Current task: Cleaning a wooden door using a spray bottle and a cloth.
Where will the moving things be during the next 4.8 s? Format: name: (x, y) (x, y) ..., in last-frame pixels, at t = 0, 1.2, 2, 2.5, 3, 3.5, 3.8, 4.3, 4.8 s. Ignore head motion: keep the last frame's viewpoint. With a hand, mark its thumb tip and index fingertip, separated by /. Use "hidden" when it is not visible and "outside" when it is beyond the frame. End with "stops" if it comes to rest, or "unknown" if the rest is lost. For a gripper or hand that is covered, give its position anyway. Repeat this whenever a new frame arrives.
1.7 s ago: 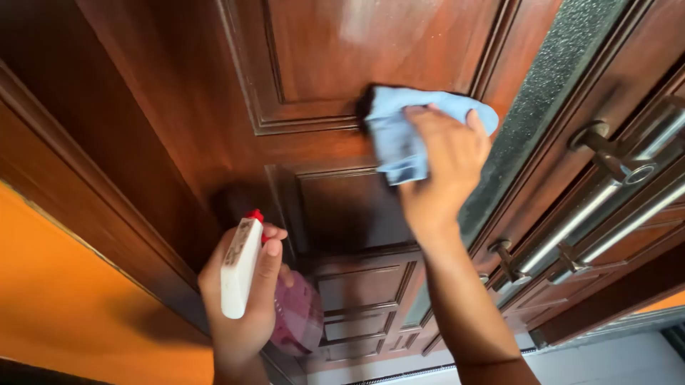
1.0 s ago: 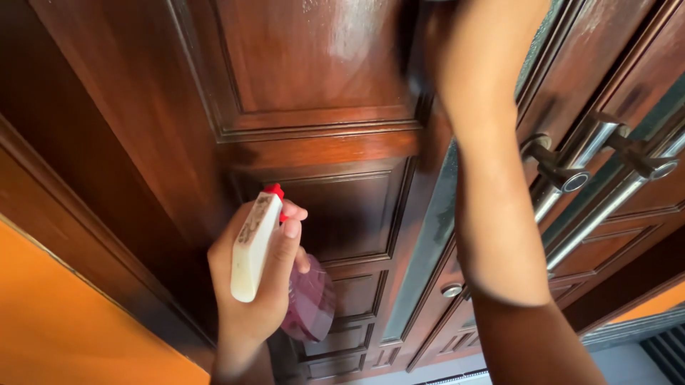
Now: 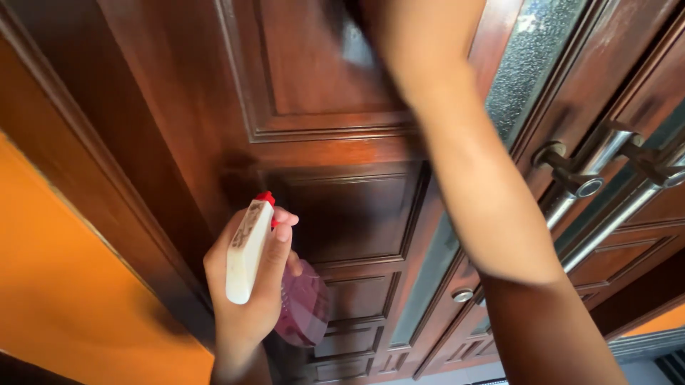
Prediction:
pink spray bottle with white head and red nozzle: (278, 276) (300, 287) (327, 328) (327, 342) (320, 342) (323, 345) (319, 348) (318, 349) (332, 350)
light blue cloth: hidden hidden (456, 205) (413, 207) (416, 260) (434, 189) (407, 237) (467, 271) (438, 219)
left hand: (284, 227)/(285, 218) (309, 236)/(315, 228) (348, 289)/(347, 281) (352, 304)/(353, 299) (344, 305)/(343, 299) (346, 309)/(347, 304) (343, 313)/(342, 308) (341, 312)/(341, 306) (325, 302)/(339, 270)

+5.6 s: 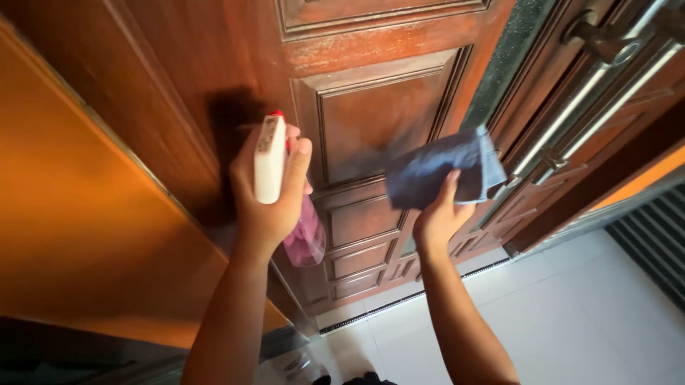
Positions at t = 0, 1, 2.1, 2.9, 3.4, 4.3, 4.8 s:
pink spray bottle with white head and red nozzle: (287, 192) (331, 204) (318, 210) (313, 231) (319, 234) (315, 233) (314, 231)
light blue cloth: (444, 171) (471, 162) (467, 158) (434, 183) (397, 176) (386, 189) (459, 91)
left hand: (307, 145)/(299, 136) (352, 171)/(347, 169) (334, 179)/(329, 176) (334, 206)/(329, 203) (339, 206)/(333, 203) (336, 204)/(329, 202) (333, 202)/(329, 200)
right hand: (454, 171)/(453, 162) (469, 165)/(481, 147) (458, 162)/(471, 144) (427, 194)/(432, 178) (386, 186)/(395, 166) (386, 197)/(395, 174) (449, 106)/(469, 81)

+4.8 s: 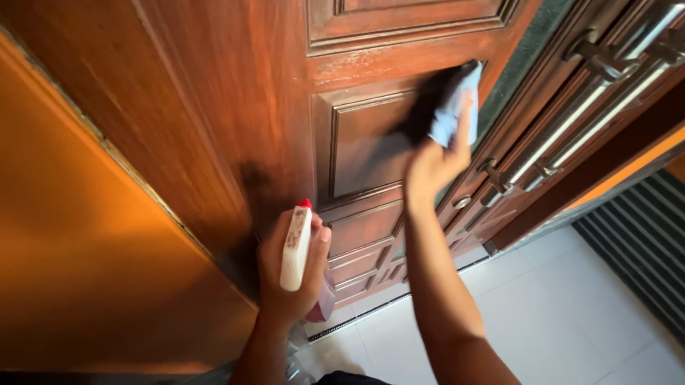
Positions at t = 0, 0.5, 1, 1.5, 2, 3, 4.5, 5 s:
pink spray bottle with white head and red nozzle: (305, 265) (305, 267) (302, 271) (300, 274) (300, 273) (295, 272) (281, 282) (290, 283)
light blue cloth: (455, 105) (356, 198) (493, 135) (362, 127) (366, 185) (386, 191) (453, 172) (420, 125)
left hand: (325, 232)/(320, 229) (324, 232)/(319, 227) (322, 236)/(317, 234) (316, 236)/(311, 234) (312, 235)/(305, 227) (308, 238)/(304, 236) (298, 245)/(291, 242) (303, 246)/(297, 242)
right hand: (444, 120)/(465, 94) (354, 223)/(337, 199) (470, 152)/(481, 138) (351, 150)/(353, 116) (368, 207)/(349, 194) (387, 213)/(368, 190) (455, 188)/(461, 172) (404, 140)/(406, 119)

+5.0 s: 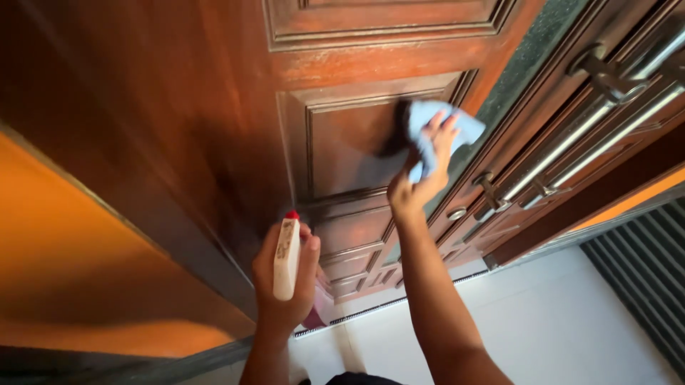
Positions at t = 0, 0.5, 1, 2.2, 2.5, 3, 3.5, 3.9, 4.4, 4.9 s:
light blue cloth: (439, 133) (443, 206) (413, 129) (366, 132) (359, 209) (483, 159) (384, 209) (499, 188) (427, 159) (438, 213)
left hand: (315, 239)/(309, 235) (311, 238)/(306, 232) (320, 242)/(314, 242) (318, 253)/(312, 242) (319, 250)/(314, 245) (318, 247)/(313, 247) (314, 242)/(309, 238) (315, 241)/(309, 237) (319, 240)/(313, 237) (326, 247)/(320, 246)
right hand: (422, 146)/(426, 125) (452, 207)/(453, 196) (391, 141)/(417, 121) (337, 159)/(343, 123) (346, 232)/(344, 208) (479, 172)/(487, 160) (368, 224)/(368, 202) (481, 193)/(497, 183) (407, 182)/(410, 152) (443, 220)/(451, 209)

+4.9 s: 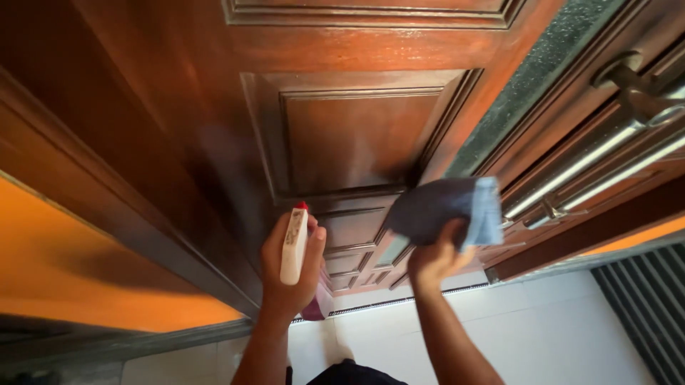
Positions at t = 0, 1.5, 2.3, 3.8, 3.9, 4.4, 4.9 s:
pink spray bottle with white head and red nozzle: (302, 264) (297, 242) (303, 284) (299, 338) (299, 321) (312, 256) (299, 196)
light blue cloth: (447, 212) (470, 127) (376, 180) (393, 268) (405, 254) (455, 102) (369, 152)
left hand: (323, 231)/(317, 229) (319, 208)/(309, 198) (313, 261)/(308, 239) (310, 317)/(305, 297) (312, 299)/(308, 282) (327, 237)/(322, 224) (316, 174)/(312, 162)
right hand: (451, 220)/(461, 209) (463, 140)/(478, 118) (365, 199)/(359, 178) (409, 266)/(397, 247) (417, 249)/(409, 233) (435, 97)/(447, 87) (360, 167)/(359, 156)

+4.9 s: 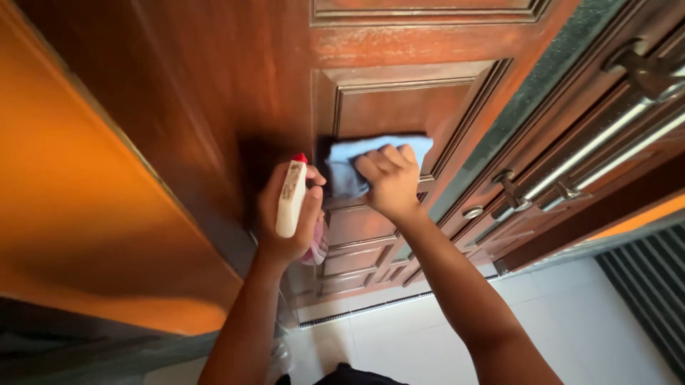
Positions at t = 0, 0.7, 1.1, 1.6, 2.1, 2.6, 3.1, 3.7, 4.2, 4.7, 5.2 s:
light blue cloth: (372, 160) (380, 110) (430, 167) (462, 93) (463, 133) (446, 125) (376, 170) (410, 161) (332, 177) (434, 162) (428, 147)
left hand: (318, 190)/(313, 176) (316, 187)/(314, 171) (315, 188)/(314, 173) (315, 192)/(311, 177) (313, 190)/(310, 176) (310, 188)/(306, 175) (314, 195)/(311, 182) (310, 201)/(309, 190) (309, 202)/(306, 190) (308, 198)/(304, 187) (311, 205)/(308, 193)
right hand: (363, 177)/(362, 166) (361, 126)/(367, 111) (430, 157)/(430, 155) (443, 98)/(454, 88) (463, 122)/(477, 111) (450, 117)/(460, 104) (369, 179)/(368, 162) (403, 158)/(408, 158) (327, 186)/(330, 173) (435, 165)/(444, 162) (423, 148)/(434, 142)

